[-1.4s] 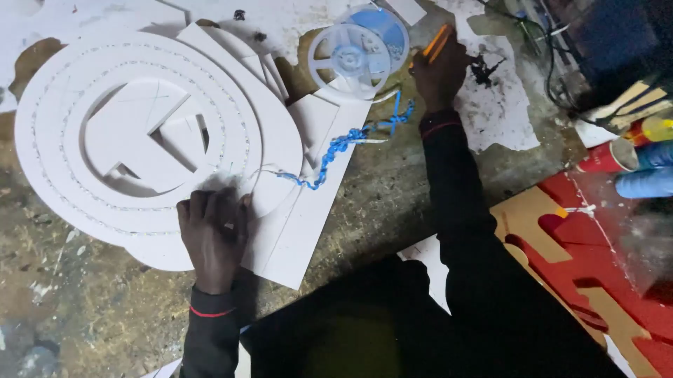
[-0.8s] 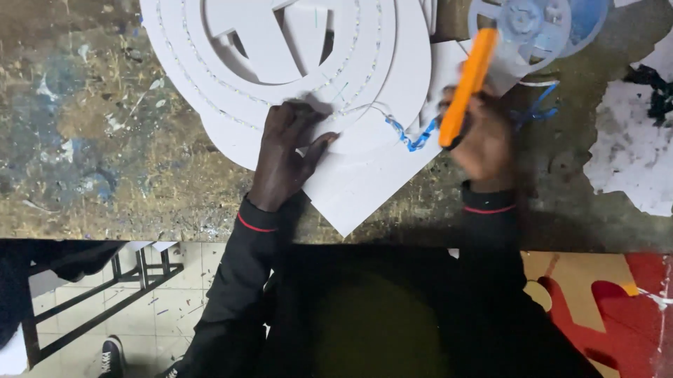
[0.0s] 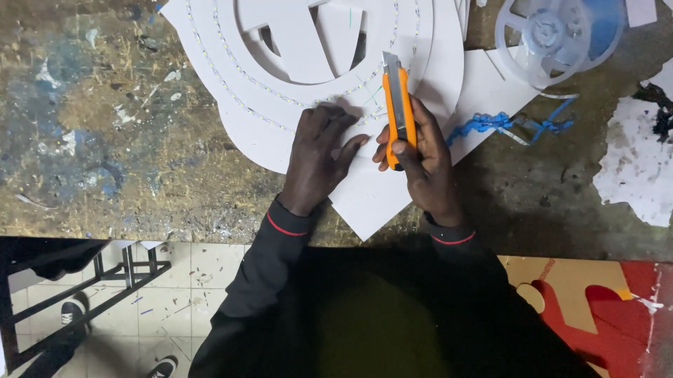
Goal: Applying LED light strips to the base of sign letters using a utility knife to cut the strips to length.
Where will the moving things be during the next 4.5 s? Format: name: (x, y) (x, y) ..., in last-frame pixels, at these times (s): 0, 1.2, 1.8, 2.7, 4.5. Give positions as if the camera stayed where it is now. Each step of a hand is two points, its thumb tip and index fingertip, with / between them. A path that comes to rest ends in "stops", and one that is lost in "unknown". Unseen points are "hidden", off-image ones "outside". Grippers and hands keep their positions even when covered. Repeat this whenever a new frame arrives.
orange utility knife: (397, 113) (343, 128) (316, 153) (308, 162) (511, 143)
black knife end cap: (399, 167) (360, 188) (348, 163) (324, 116) hidden
left hand: (369, 136)/(357, 117) (349, 135)/(359, 112) (313, 165)/(321, 136) (307, 191)/(309, 137) (518, 153)/(513, 142)
right hand: (398, 145)/(406, 97) (358, 199)/(359, 147) (365, 159)/(347, 139) (324, 129)/(311, 93) outside/(664, 58)

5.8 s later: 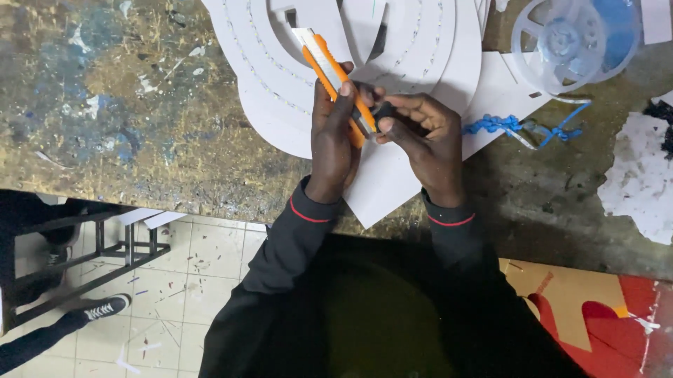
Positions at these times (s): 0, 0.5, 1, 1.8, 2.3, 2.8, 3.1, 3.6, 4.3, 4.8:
orange utility knife: (336, 86) (335, 86) (436, 88) (421, 138) (411, 135) stops
black knife end cap: (383, 111) (366, 136) (421, 148) hidden hidden hidden hidden hidden hidden hidden
left hand: (343, 86)/(350, 68) (346, 91)/(356, 72) (357, 138)/(357, 112) (385, 124)/(383, 106) stops
right hand: (381, 121)/(385, 100) (381, 138)/(374, 112) (442, 108)/(424, 74) (422, 167)/(430, 129) (420, 169)/(419, 130) (415, 171)/(419, 134) (414, 172)/(418, 134) (415, 171)/(419, 133) (414, 172)/(419, 135) (416, 168)/(413, 131)

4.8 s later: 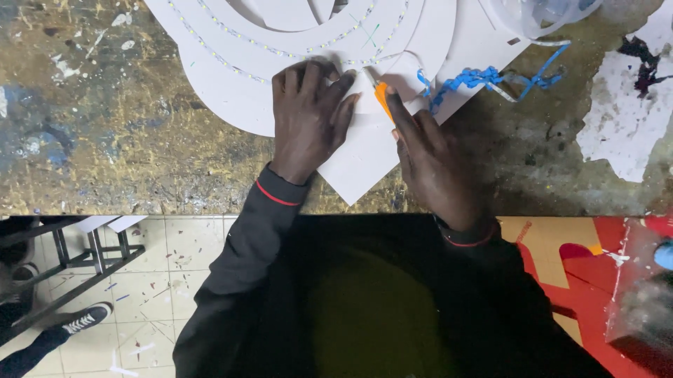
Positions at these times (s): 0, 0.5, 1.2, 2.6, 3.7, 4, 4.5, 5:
orange utility knife: (385, 101) (383, 101) (375, 99) (406, 28) (469, 38) (488, 45) (622, 127) (632, 149)
white letter O with LEDs: (289, 15) (289, 15) (289, 15) (289, 15) outside outside outside (622, 43)
left hand: (357, 93)/(352, 73) (356, 97)/(351, 78) (353, 96)/(353, 78) (356, 95)/(362, 69) (368, 93)/(353, 26) (365, 108)/(341, 20) (487, 132)/(548, 70) (526, 139)/(560, 124)
right hand: (397, 136)/(390, 94) (397, 141)/(382, 100) (386, 139)/(381, 103) (402, 46)/(419, 11) (449, 63)/(474, 25) (460, 73)/(485, 42) (598, 116)/(623, 118) (605, 136)/(642, 141)

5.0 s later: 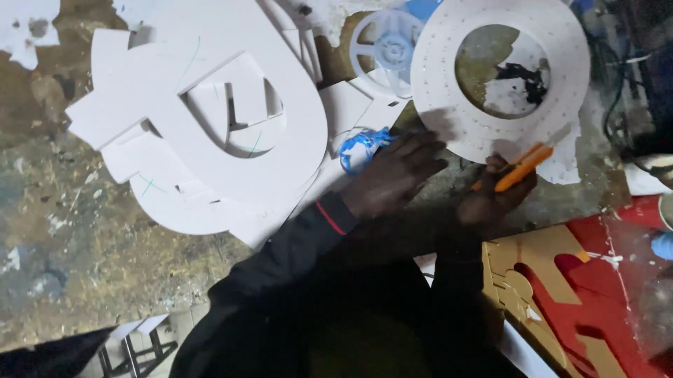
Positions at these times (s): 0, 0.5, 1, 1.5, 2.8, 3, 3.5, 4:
orange utility knife: (520, 168) (358, 122) (331, 160) (363, 166) hidden hidden (407, 169) (407, 169)
white letter P: (205, 89) (205, 89) (205, 89) (205, 89) (206, 130) (205, 133) (207, 122) (203, 129)
LED strip with blue backing: (363, 147) (352, 162) (334, 187) (287, 169) (394, 126) (361, 135) (306, 129) (308, 115)
left hand: (423, 184)/(444, 165) (333, 223)/(338, 209) (301, 186)/(302, 179) (41, 202)/(49, 210) (301, 205)/(276, 156) (312, 192)/(284, 141) (229, 164)/(188, 127) (232, 193)/(198, 153)
right hand: (494, 163)/(527, 159) (359, 138)/(364, 117) (315, 181)/(332, 150) (354, 190)/(358, 155) (364, 147)/(357, 147) (328, 159)/(320, 155) (271, 153)/(273, 157) (277, 134)/(274, 142)

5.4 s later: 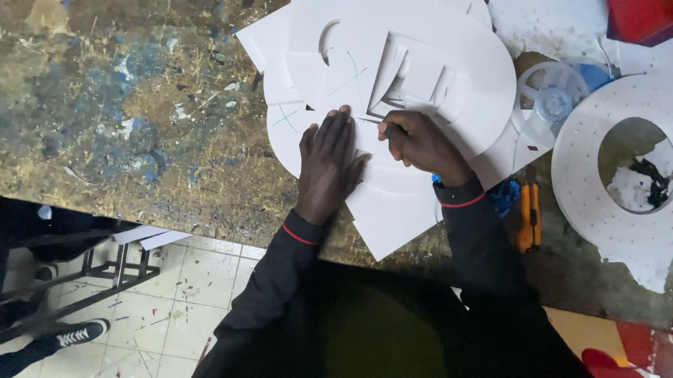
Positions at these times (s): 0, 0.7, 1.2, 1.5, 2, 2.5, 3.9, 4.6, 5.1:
LED strip with blue backing: (376, 123) (373, 120) (373, 123) (372, 123) (371, 123) (371, 123) (393, 129) stops
left hand: (371, 155)/(353, 119) (370, 154)/(351, 121) (369, 154)/(357, 117) (369, 153)/(356, 118) (364, 153)/(358, 119) (366, 151)/(354, 121) (362, 151)/(364, 120) (362, 151)/(365, 119) (363, 151)/(374, 122)
right hand: (387, 127)/(379, 141) (387, 127)/(378, 140) (385, 128)/(382, 145) (386, 128)/(383, 146) (389, 129)/(381, 143) (385, 130)/(379, 143) (410, 132)/(418, 149) (410, 132)/(422, 155) (406, 133)/(417, 152)

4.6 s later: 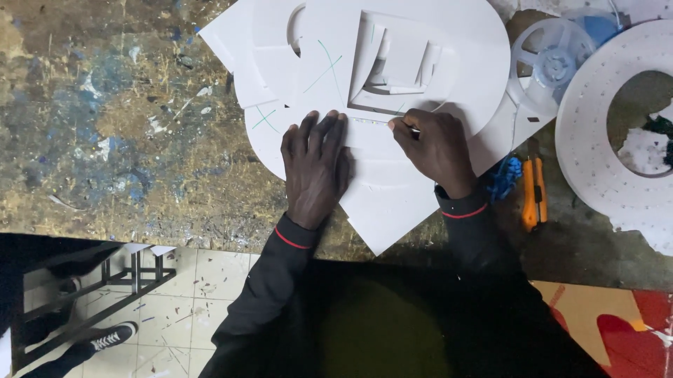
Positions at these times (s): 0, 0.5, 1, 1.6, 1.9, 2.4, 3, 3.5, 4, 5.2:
white letter P: (366, 71) (366, 71) (364, 74) (359, 67) (358, 68) (355, 70) (354, 70) (356, 70) (356, 70) (336, 76)
LED strip with blue backing: (375, 122) (378, 122) (378, 123) (370, 125) (374, 125) (370, 131) (363, 127) (372, 130) (378, 137) (366, 140)
left hand: (346, 148)/(344, 115) (347, 149)/(354, 117) (348, 154)/(355, 118) (333, 147)/(340, 106) (352, 151)/(356, 114) (348, 154)/(341, 110) (347, 152)/(348, 114) (378, 167)/(362, 121) (377, 164)/(367, 125) (352, 144)/(355, 132)
right hand: (395, 121)/(411, 145) (391, 123)/(406, 141) (394, 122)/(412, 140) (379, 131)/(398, 152) (386, 134)/(398, 153) (385, 144)/(382, 144) (392, 146)/(370, 134) (390, 148)/(376, 133) (391, 146)/(384, 134) (371, 158)/(371, 139)

